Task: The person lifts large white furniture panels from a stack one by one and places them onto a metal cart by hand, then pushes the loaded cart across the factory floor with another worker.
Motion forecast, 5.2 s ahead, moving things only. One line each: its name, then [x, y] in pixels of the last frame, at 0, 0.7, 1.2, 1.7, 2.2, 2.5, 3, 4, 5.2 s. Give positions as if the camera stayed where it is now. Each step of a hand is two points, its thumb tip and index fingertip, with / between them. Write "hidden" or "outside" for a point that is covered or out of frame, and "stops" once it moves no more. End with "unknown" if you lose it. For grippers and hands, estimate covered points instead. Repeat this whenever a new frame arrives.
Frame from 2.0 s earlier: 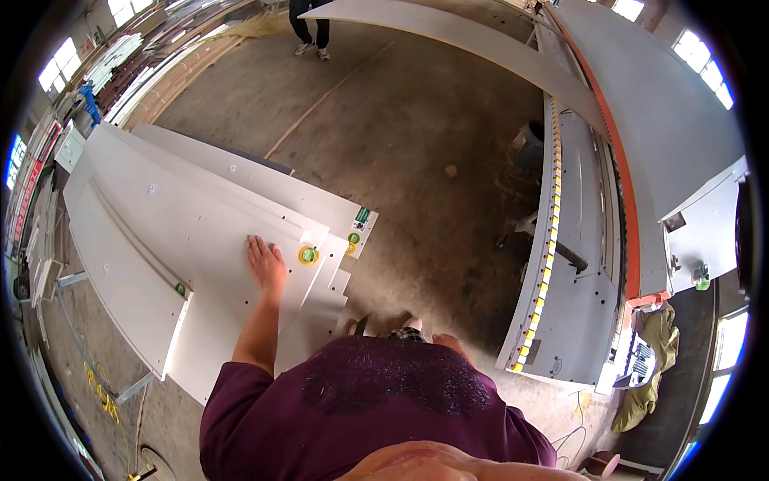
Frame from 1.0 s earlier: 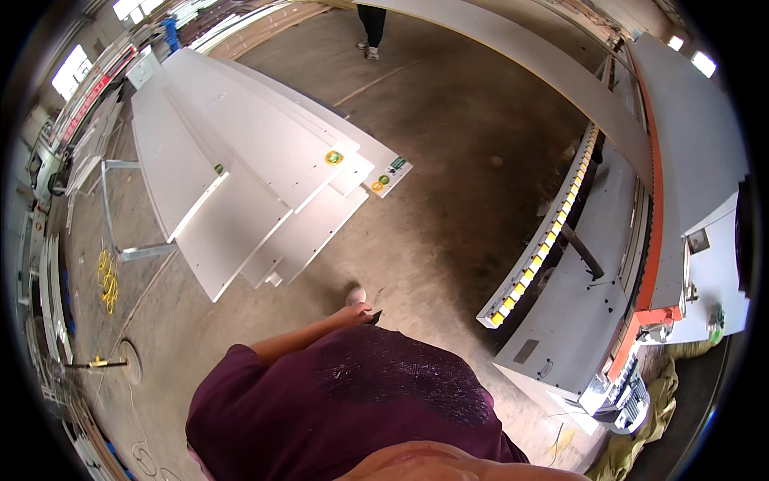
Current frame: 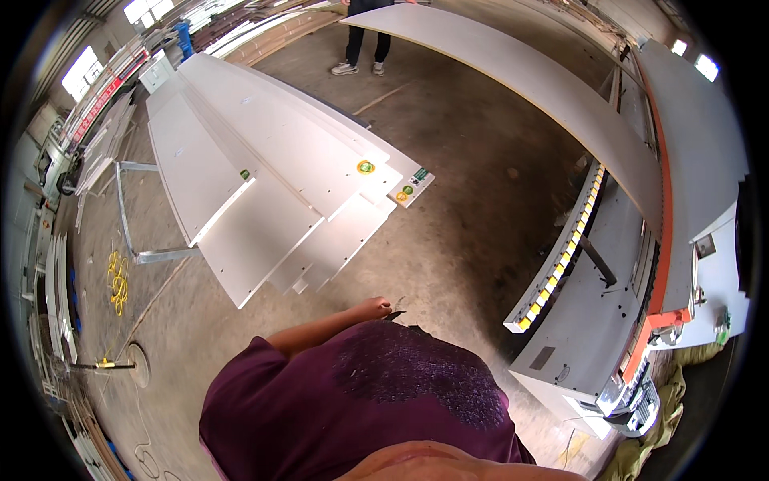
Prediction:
wide white furniture panel: [529, 75] [529, 75] [529, 75] [529, 75] [529, 75] [529, 75] [529, 75] [529, 75] [196, 204]
left hand: [389, 310]/[385, 313] [388, 315]/[382, 319] [388, 290]/[393, 300] [337, 173]/[367, 165] [407, 226]/[420, 232] [434, 242]/[435, 244] [393, 363]/[392, 366] [412, 398]/[421, 400] [283, 358]/[273, 336]
right hand: [448, 355]/[450, 352] [451, 354]/[451, 358] [453, 358]/[454, 360] [457, 365]/[460, 365] [462, 375]/[464, 374] [456, 379]/[455, 382] [456, 426]/[446, 432] [573, 444]/[563, 448] [327, 329]/[334, 326]

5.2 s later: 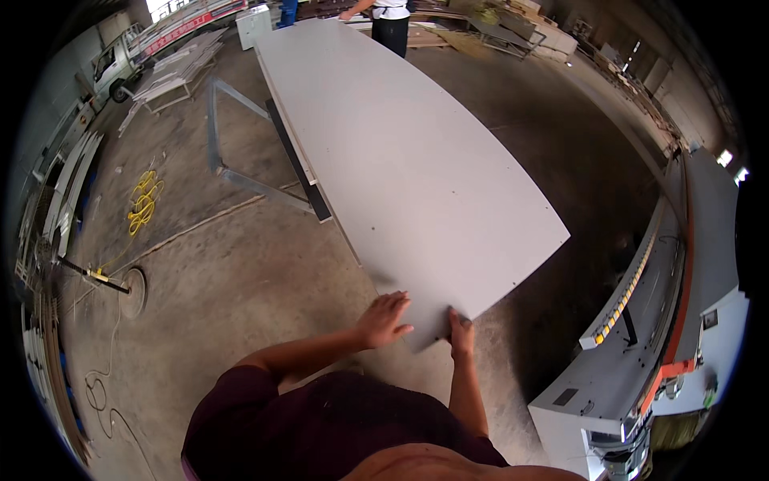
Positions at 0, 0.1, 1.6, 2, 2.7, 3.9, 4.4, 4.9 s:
wide white furniture panel: [390, 138] [375, 127] [394, 100] stops
left hand: [409, 327]/[406, 301] [413, 312]/[407, 283] [367, 224]/[364, 203] [376, 213]/[367, 198] [492, 304]/[491, 295] [515, 266]/[514, 274] [546, 212]/[545, 216] [565, 185]/[556, 193]
right hand: [452, 310]/[450, 311] [433, 283]/[433, 295] [466, 214]/[466, 211] [484, 362]/[485, 364] [524, 324]/[519, 330] [531, 309]/[524, 314] [585, 246]/[580, 244] [596, 225]/[585, 223]

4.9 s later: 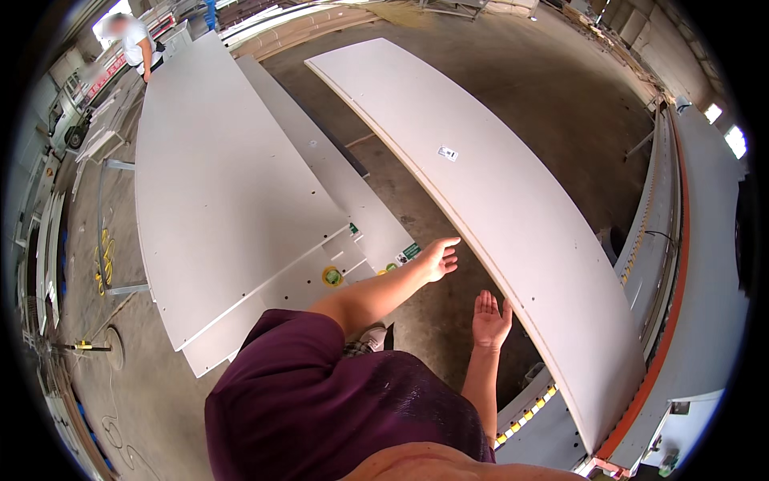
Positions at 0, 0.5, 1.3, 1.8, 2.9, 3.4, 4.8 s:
long white grooved panel: [505, 204] [470, 215] [441, 328] [468, 424] [347, 376] [299, 353] [187, 211]
left hand: [457, 239]/[452, 243] [441, 252]/[442, 254] [355, 308]/[369, 308] [314, 343]/[321, 343] [317, 433]/[327, 428] [277, 406]/[278, 395] [204, 432]/[209, 431]
right hand: [508, 301]/[493, 293] [490, 325]/[474, 316] outside outside outside outside [191, 340]/[193, 320]

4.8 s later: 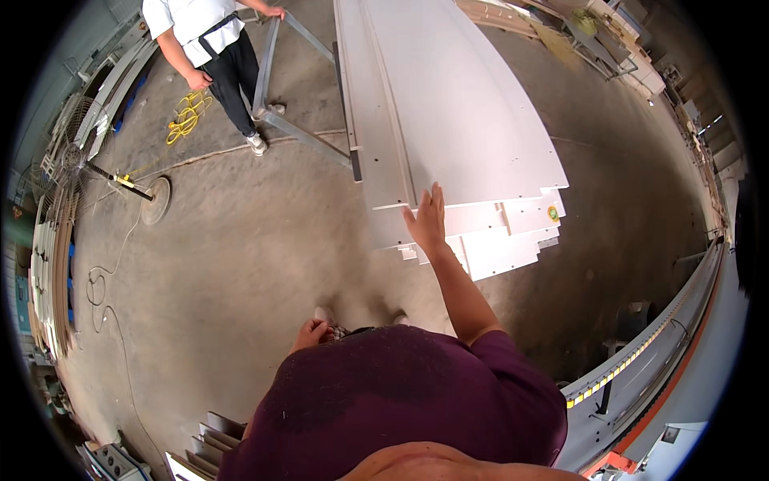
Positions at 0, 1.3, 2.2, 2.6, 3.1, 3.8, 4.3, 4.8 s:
long white grooved panel: [451, 96] [457, 57] stops
metal cart loaded with panels: [336, 108] [339, 83] [335, 88] [326, 88] [322, 85] [330, 82] [333, 79] [349, 75]
left hand: [324, 321]/[325, 322] [282, 104]/[277, 104] [280, 107]/[276, 107] [269, 123]/[264, 123] [267, 128]/[263, 127] [273, 105]/[268, 106] [275, 95]/[272, 96] [291, 89]/[286, 90]
right hand: [406, 206]/[425, 187] [376, 189]/[403, 163] [383, 190]/[407, 160] [382, 193]/[404, 158] [379, 193]/[401, 158] [375, 172]/[398, 133] [370, 161]/[394, 123] [376, 160]/[404, 127]

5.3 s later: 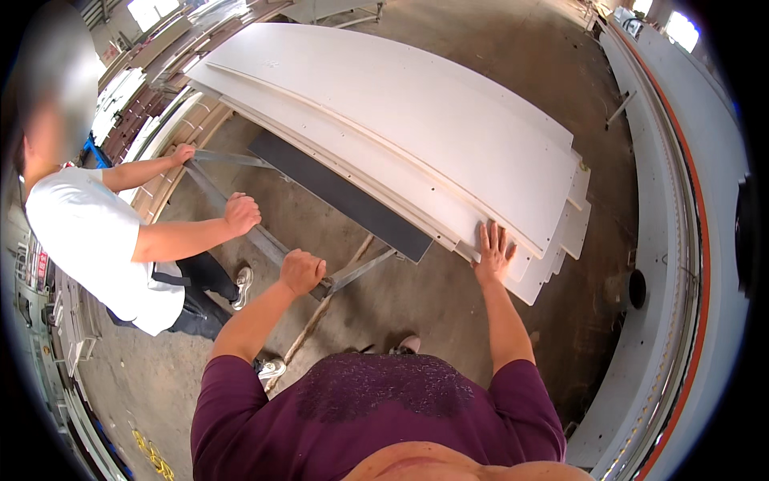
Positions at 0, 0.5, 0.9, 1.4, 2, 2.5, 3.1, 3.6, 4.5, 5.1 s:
metal cart loaded with panels: [342, 198] [336, 195] [328, 188] [326, 179] [300, 196] [290, 218] [290, 218] [292, 210] [304, 191] [297, 169]
left hand: [323, 265]/[315, 271] [316, 258]/[307, 264] [319, 257]/[311, 264] [322, 254]/[312, 261] [329, 284]/[320, 285] [331, 310]/[321, 312] [322, 308]/[314, 311] [321, 302]/[314, 304] [299, 291]/[292, 293] [297, 271]/[291, 274]
right hand: [475, 265]/[484, 225] [472, 263]/[481, 224] [471, 268]/[484, 228] [474, 263]/[483, 222] [473, 253]/[489, 218] [474, 261]/[488, 224] [468, 267]/[481, 234] [471, 245]/[478, 218] [465, 243]/[466, 207] unknown

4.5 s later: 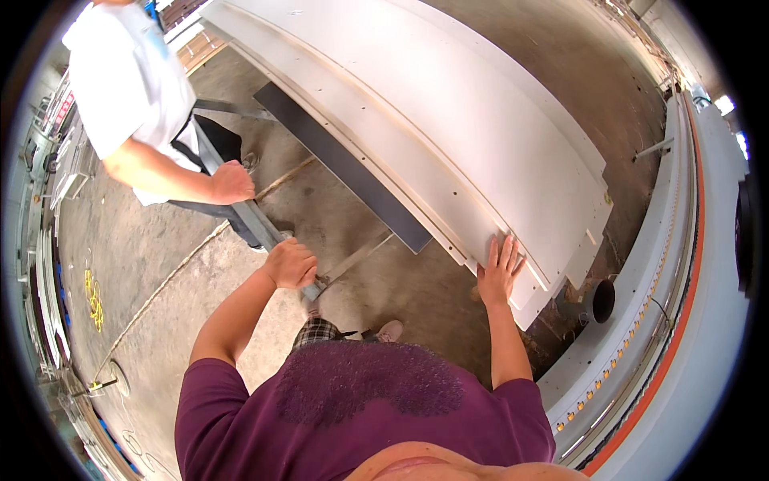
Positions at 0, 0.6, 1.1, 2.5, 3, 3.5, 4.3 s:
metal cart loaded with panels: [346, 168] [346, 143] [359, 131] [355, 123] [360, 128] [344, 123] [343, 143]
left hand: [314, 268]/[307, 267] [317, 250]/[311, 250] [317, 233]/[310, 234] [321, 219]/[310, 218] [319, 219]/[310, 218] [318, 224]/[307, 221] [310, 212]/[304, 212]

